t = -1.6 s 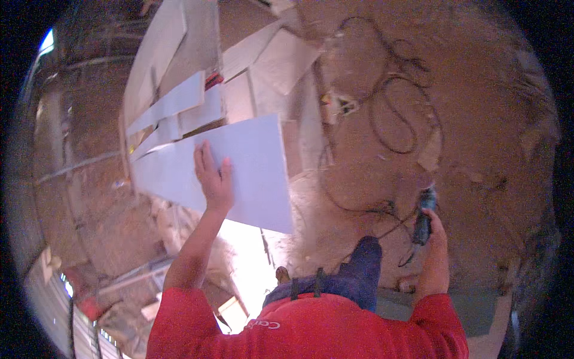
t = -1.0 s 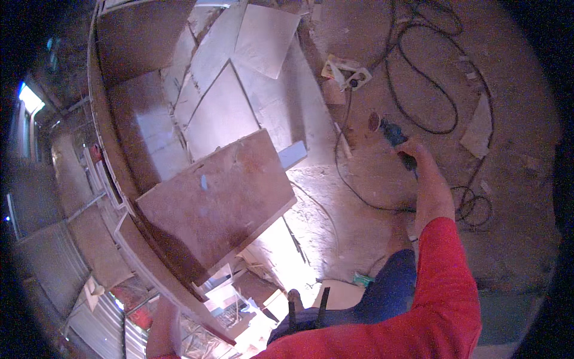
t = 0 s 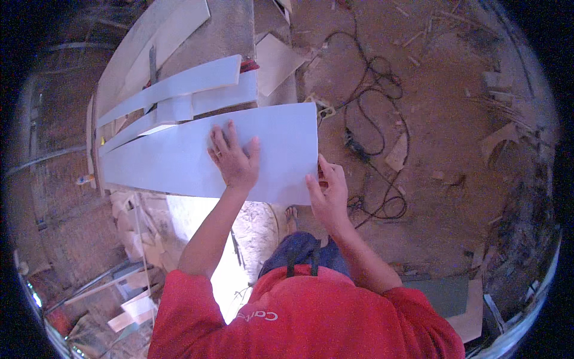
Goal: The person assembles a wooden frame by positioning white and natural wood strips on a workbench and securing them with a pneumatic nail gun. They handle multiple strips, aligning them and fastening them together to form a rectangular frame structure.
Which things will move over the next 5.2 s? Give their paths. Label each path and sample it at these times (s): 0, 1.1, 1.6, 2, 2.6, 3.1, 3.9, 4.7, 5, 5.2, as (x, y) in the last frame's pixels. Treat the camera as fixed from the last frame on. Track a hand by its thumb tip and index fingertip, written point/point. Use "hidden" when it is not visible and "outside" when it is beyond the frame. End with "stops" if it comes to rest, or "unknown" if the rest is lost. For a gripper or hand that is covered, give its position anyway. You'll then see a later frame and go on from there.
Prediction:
left hand: (256, 141)/(230, 122) (283, 130)/(251, 107) (292, 188)/(288, 188) (313, 248)/(310, 250) (313, 212)/(312, 213) (337, 203)/(333, 204) (388, 66)/(383, 67) outside outside outside
right hand: (312, 178)/(320, 157) (357, 258)/(358, 258) (406, 265)/(407, 262) (426, 241)/(427, 239) (403, 265)/(405, 263) (433, 245)/(433, 244) (485, 158)/(483, 159) unknown

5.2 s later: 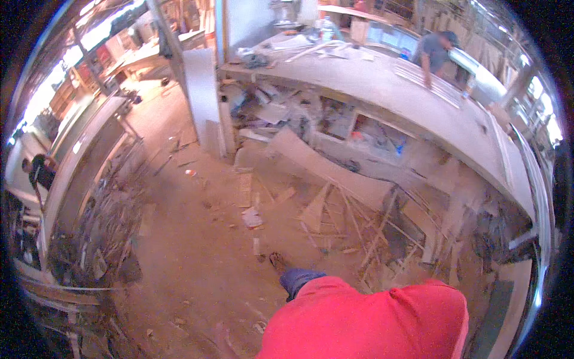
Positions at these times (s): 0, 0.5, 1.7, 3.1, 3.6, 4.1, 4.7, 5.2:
left hand: (224, 307)/(226, 309) (208, 287)/(212, 291) (141, 193)/(143, 200) (142, 88)/(143, 88) (155, 79)/(154, 80) (164, 78)/(163, 80) (193, 46)/(194, 47) (206, 19)/(211, 20)
right hand: (367, 290)/(370, 288) (230, 182)/(236, 182) (169, 126)/(173, 126) (179, 95)/(181, 96) (186, 84)/(188, 86) (200, 64)/(200, 66) (221, 51)/(223, 52) (224, 44)/(225, 46)

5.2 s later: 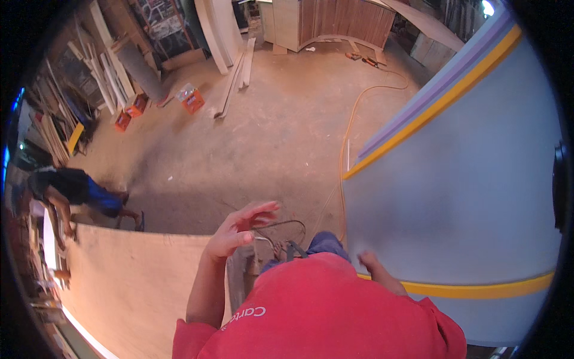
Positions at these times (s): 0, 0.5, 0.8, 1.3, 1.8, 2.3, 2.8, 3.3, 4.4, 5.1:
orange air hose: (347, 135) (347, 135) (347, 135) (347, 135) (347, 135) (347, 135) (347, 135) (347, 135) (394, 65) (391, 66)
left hand: (254, 241)/(275, 208) (283, 19)/(357, 20) outside outside outside (329, 37)/(323, 41) (347, 37)/(340, 42) (351, 47)/(341, 46) (350, 43)/(342, 42) (348, 44)/(340, 44)
right hand: (358, 254)/(360, 254) (362, 214)/(363, 218) (351, 104)/(355, 107) (361, 142)/(362, 149) (386, 75)/(386, 79) (377, 75)/(379, 78) (391, 70)/(392, 74) (382, 70)/(385, 73) (369, 64)/(370, 67) (359, 64)/(362, 68)

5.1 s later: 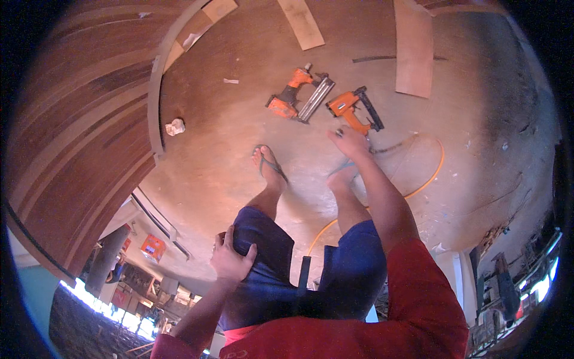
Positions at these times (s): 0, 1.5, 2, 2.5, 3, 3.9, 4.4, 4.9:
orange nail gun with silver magazine: (300, 94) (314, 187) outside hidden hidden hidden hidden hidden
orange air hose: (439, 168) (408, 189) (389, 294) (364, 295) (392, 313) (326, 323) (333, 328) (360, 206)
left hand: (253, 247)/(231, 226) (288, 219)/(297, 220) (325, 316)/(318, 317) outside unknown
right hand: (331, 135)/(343, 132) (320, 219)/(334, 210) outside outside outside outside unknown

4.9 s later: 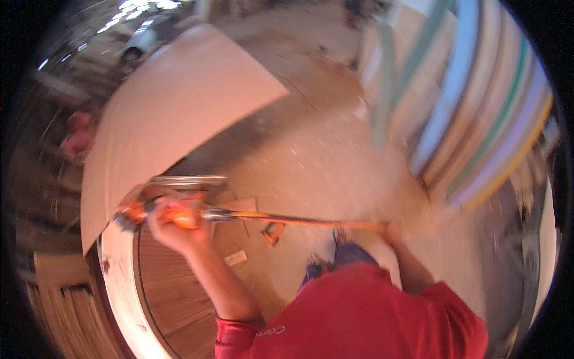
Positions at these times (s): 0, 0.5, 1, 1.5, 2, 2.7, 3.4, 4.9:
orange nail gun with silver magazine: (163, 206) (166, 189) (471, 163) (535, 199) (555, 198) (552, 154) (546, 125) (523, 81)
orange air hose: (309, 223) (381, 276) (454, 338) (470, 259) (500, 249) (529, 227) (539, 185) (531, 109)
left hand: (167, 196)/(168, 191) (162, 183)/(167, 183) (472, 183)/(469, 168) (534, 214)/(535, 207) (553, 206)/(554, 200) (553, 162)/(552, 159) (548, 130)/(547, 129) (525, 84)/(524, 84)
right hand: (388, 228)/(394, 224) (503, 343)/(499, 346) unknown

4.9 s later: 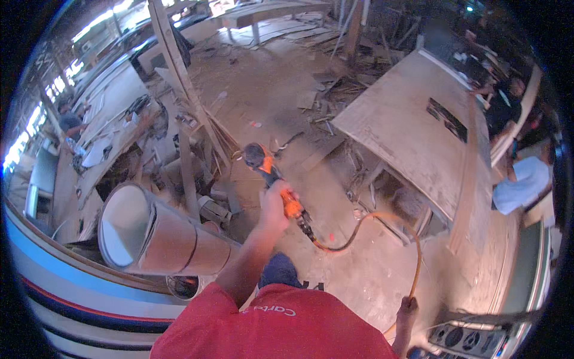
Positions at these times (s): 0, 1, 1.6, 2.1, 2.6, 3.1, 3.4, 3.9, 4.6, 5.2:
orange nail gun with silver magazine: (272, 178) (222, 60) (212, 45) (193, 47) (185, 37) (177, 37) (172, 37) (169, 30) (161, 29) (167, 24)
orange air hose: (387, 215) (292, 78) (281, 52) (239, 28) (237, 46) (207, 23) (209, 24) (199, 31) (188, 20) (187, 43)
left hand: (288, 186)/(288, 187) (230, 59)/(227, 61) (217, 44)/(216, 45) (195, 46)/(196, 47) (188, 37)/(187, 38) (180, 36)/(179, 37) (172, 37)/(172, 37) (170, 30)/(170, 30) (161, 28)/(161, 29) (168, 24)/(168, 24)
right hand: (406, 301)/(403, 309) (325, 97)/(328, 99) (313, 51)/(318, 52) (265, 25)/(267, 26) (264, 34)/(266, 35) (229, 15)/(231, 15) (226, 19)/(228, 20) (217, 24)/(219, 25) (200, 14)/(202, 14) (205, 36)/(206, 37)

